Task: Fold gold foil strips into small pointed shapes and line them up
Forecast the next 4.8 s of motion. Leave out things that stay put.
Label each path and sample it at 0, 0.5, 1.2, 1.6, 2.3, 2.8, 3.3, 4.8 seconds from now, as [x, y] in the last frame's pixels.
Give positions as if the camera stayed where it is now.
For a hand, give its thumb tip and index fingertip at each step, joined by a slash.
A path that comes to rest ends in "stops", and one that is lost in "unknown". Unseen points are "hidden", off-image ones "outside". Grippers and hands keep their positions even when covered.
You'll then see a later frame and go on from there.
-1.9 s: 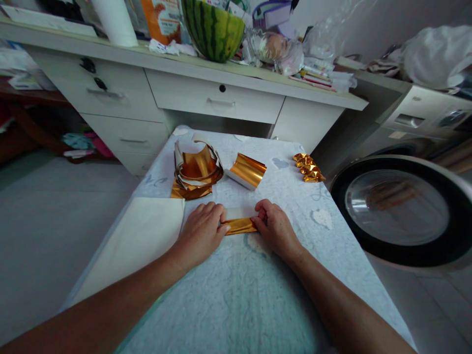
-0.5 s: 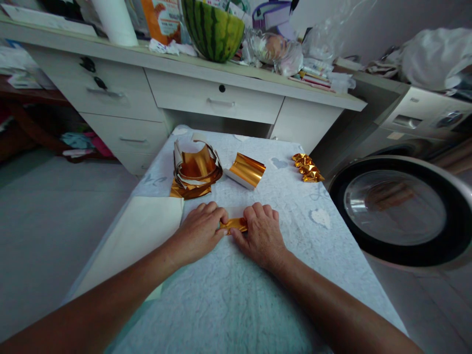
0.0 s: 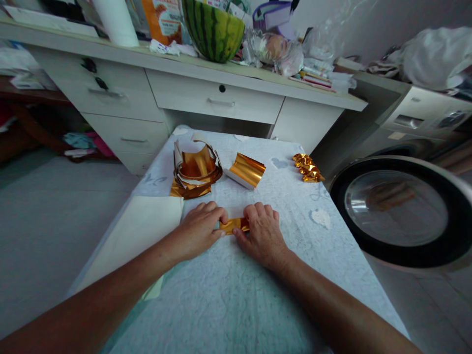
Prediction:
right hand: [235, 229]/[245, 220] [252, 226]/[255, 207] [254, 225]/[245, 224] [232, 251]/[224, 237] [252, 249]/[243, 239] [259, 233]/[251, 229] [250, 231]/[247, 233] [244, 239]/[240, 241]

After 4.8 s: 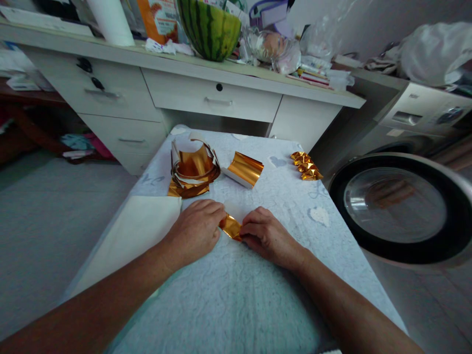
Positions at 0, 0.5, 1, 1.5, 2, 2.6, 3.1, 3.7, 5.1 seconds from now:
left hand: [215, 226]/[225, 225] [234, 239]/[232, 236] [233, 231]/[230, 238] [231, 229]/[229, 236] [230, 230]/[236, 232] [231, 229]/[239, 230] [236, 230]/[239, 230] [231, 229]/[239, 230] [231, 222]/[227, 197]
right hand: [242, 238]/[238, 239] [244, 235]/[244, 236] [244, 230]/[245, 234] [245, 227]/[247, 232] [244, 227]/[247, 231] [244, 227]/[246, 231] [244, 228]/[246, 224] [248, 229]/[242, 212] [246, 234]/[245, 212]

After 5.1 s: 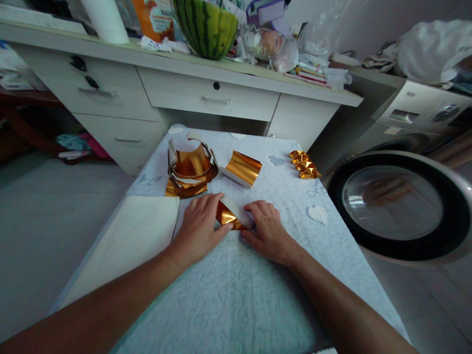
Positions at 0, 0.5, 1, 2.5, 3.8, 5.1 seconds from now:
gold foil strip with white backing: [232, 216] [233, 219] [236, 207] [241, 220] [236, 219] [235, 220]
left hand: [229, 222]/[225, 196] [224, 217]/[223, 193] [228, 215]/[226, 194] [231, 231]/[241, 229] [217, 236]/[229, 232] [232, 233]/[228, 233]
right hand: [244, 233]/[243, 211] [246, 231]/[243, 213] [254, 206]/[252, 204] [255, 224]/[243, 219] [242, 230]/[242, 233] [243, 229]/[241, 233]

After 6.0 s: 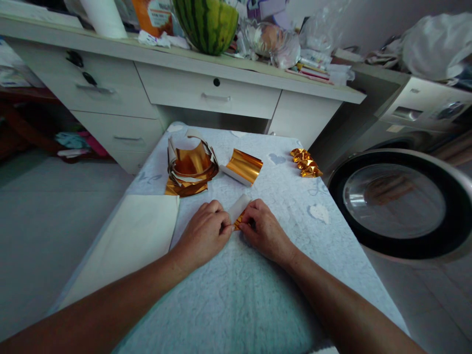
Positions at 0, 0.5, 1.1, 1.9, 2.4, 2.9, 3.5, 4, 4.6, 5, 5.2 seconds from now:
gold foil strip with white backing: [237, 218] [237, 218] [239, 217] [240, 218] [240, 221] [241, 221] [242, 214] [240, 214] [240, 209] [240, 206] [236, 205]
left hand: [230, 226]/[228, 232] [229, 226]/[231, 226] [232, 223]/[239, 225] [227, 228]/[236, 223] [226, 227]/[236, 223] [226, 228]/[237, 224] [235, 226]/[237, 227] [231, 226]/[232, 209] [233, 225]/[233, 194] [233, 215]/[231, 193] [227, 206]/[225, 193]
right hand: [244, 225]/[245, 229] [242, 224]/[245, 225] [243, 223]/[242, 222] [238, 224]/[236, 204] [247, 225]/[233, 195] [251, 228]/[235, 195] [253, 208]/[254, 205] [249, 211]/[251, 205] [250, 209]/[250, 208] [251, 209]/[252, 202] [252, 205]/[251, 211]

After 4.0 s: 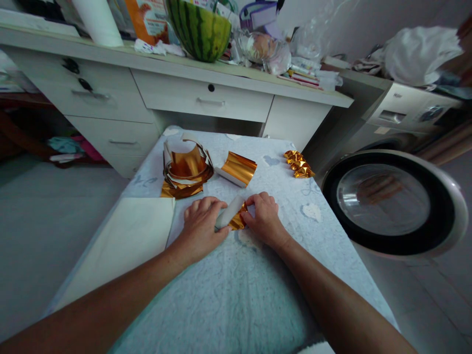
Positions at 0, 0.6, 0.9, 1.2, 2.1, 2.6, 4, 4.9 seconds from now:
gold foil strip with white backing: [235, 215] [234, 210] [235, 207] [230, 206] [230, 239] [230, 238] [229, 243] [228, 243]
left hand: [226, 227]/[227, 210] [228, 225]/[228, 196] [227, 216]/[225, 194] [222, 207]/[220, 194] [228, 218]/[229, 204] [226, 218]/[229, 207] [225, 221]/[229, 224] [224, 222]/[229, 222]
right hand: [244, 211]/[246, 206] [244, 210]/[245, 209] [245, 209]/[246, 202] [246, 206]/[246, 212] [239, 218]/[235, 211] [238, 218]/[237, 211] [239, 224]/[232, 226] [234, 226]/[227, 229]

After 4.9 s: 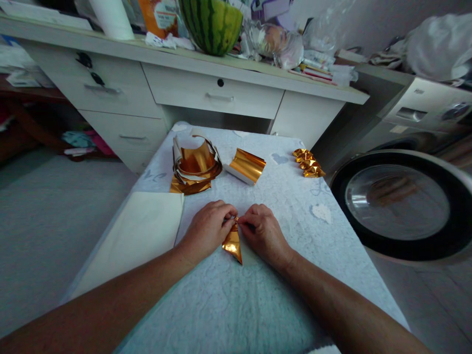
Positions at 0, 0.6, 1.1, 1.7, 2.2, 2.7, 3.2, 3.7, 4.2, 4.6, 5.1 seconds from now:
gold foil strip with white backing: [236, 240] [236, 241] [237, 240] [236, 241] [236, 241] [236, 241] [236, 242] [237, 242] [238, 244] [236, 242] [243, 210]
left hand: [232, 219]/[237, 219] [233, 220]/[241, 222] [233, 220]/[241, 222] [233, 220]/[241, 221] [234, 221]/[240, 224] [233, 222]/[238, 225] [232, 223]/[238, 224] [232, 222]/[234, 216] [235, 227]/[231, 224] [237, 226]/[236, 224] [230, 203]/[237, 198]
right hand: [242, 224]/[235, 226] [248, 229]/[233, 228] [253, 223]/[239, 223] [249, 229]/[240, 232] [249, 233]/[239, 231] [251, 232]/[239, 230] [259, 236]/[245, 240] [251, 220]/[249, 224] [243, 226]/[242, 222] [245, 222]/[244, 226] [259, 205]/[263, 199]

